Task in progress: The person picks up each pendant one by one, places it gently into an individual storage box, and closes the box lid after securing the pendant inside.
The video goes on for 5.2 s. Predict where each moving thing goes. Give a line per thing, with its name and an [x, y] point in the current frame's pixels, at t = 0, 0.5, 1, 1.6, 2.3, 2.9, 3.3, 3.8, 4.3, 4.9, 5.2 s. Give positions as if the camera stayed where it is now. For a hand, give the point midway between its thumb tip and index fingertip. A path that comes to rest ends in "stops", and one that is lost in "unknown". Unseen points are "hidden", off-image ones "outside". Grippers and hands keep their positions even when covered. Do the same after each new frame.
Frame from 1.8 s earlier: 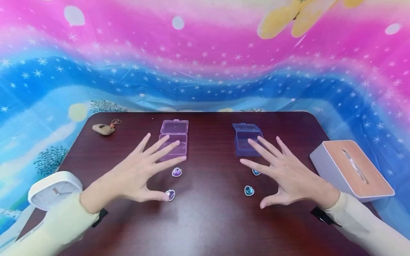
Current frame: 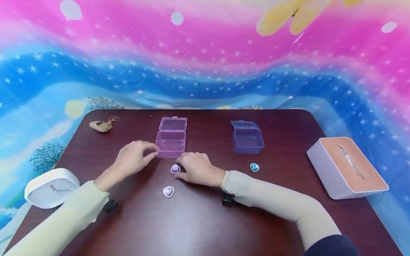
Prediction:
purple heart pendant: [176, 169] [175, 170] [180, 165] [182, 144] [178, 141] [176, 142] stops
right hand: [173, 171] [171, 172] [174, 166] [176, 146] [173, 141] [171, 143] [172, 144] [171, 143] [167, 179] [165, 191] [166, 187]

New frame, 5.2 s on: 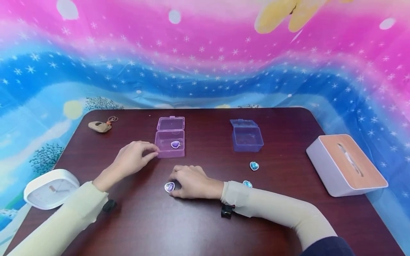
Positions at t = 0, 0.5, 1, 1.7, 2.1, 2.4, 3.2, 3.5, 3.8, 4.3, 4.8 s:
purple heart pendant: [170, 187] [175, 160] [173, 140] [168, 139] [167, 142] [166, 143] [162, 146] stops
left hand: [155, 152] [155, 153] [155, 153] [155, 153] [155, 153] [155, 153] [154, 152] [155, 152] [163, 147] [225, 150] [239, 144]
right hand: [166, 187] [171, 161] [170, 142] [164, 140] [163, 143] [163, 144] [159, 143] [169, 142] [199, 147] [253, 164] [249, 165]

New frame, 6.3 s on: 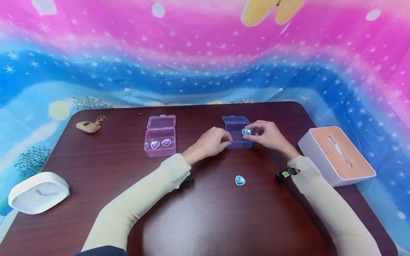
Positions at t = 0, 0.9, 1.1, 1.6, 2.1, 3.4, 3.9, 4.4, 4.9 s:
blue heart pendant: [247, 132] [245, 133] [242, 137] [245, 142] stops
blue heart pendant: [240, 181] [240, 181] [240, 181] [240, 181] [240, 181] [244, 165] [238, 133] [234, 134] [234, 135]
right hand: [242, 134] [239, 135] [240, 135] [244, 139] [239, 170] [238, 166] [233, 135] [230, 135] [229, 137]

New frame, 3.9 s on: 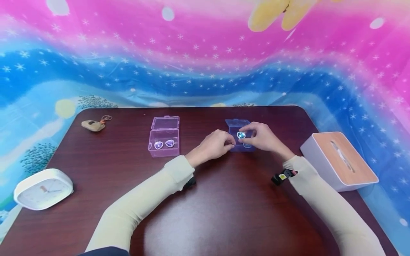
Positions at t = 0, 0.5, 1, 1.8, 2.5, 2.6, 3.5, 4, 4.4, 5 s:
blue heart pendant: [241, 135] [237, 136] [237, 138] [238, 145] stops
left hand: [232, 146] [231, 146] [231, 146] [232, 139] [230, 136] [230, 136] [234, 136] stops
right hand: [236, 137] [233, 137] [233, 139] [239, 134] [246, 124] [245, 124] [252, 115] [253, 118] [254, 125] [251, 135]

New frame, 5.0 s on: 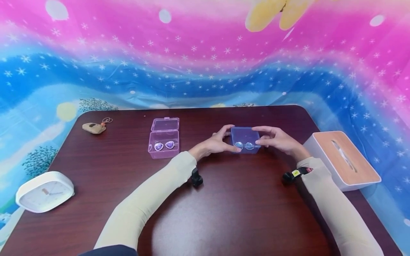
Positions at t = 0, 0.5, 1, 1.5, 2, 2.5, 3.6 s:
left hand: [234, 137] [233, 133] [229, 131] [167, 128] [153, 145] stops
right hand: [251, 136] [251, 136] [249, 136] [219, 129] [178, 127] [173, 127] [170, 125]

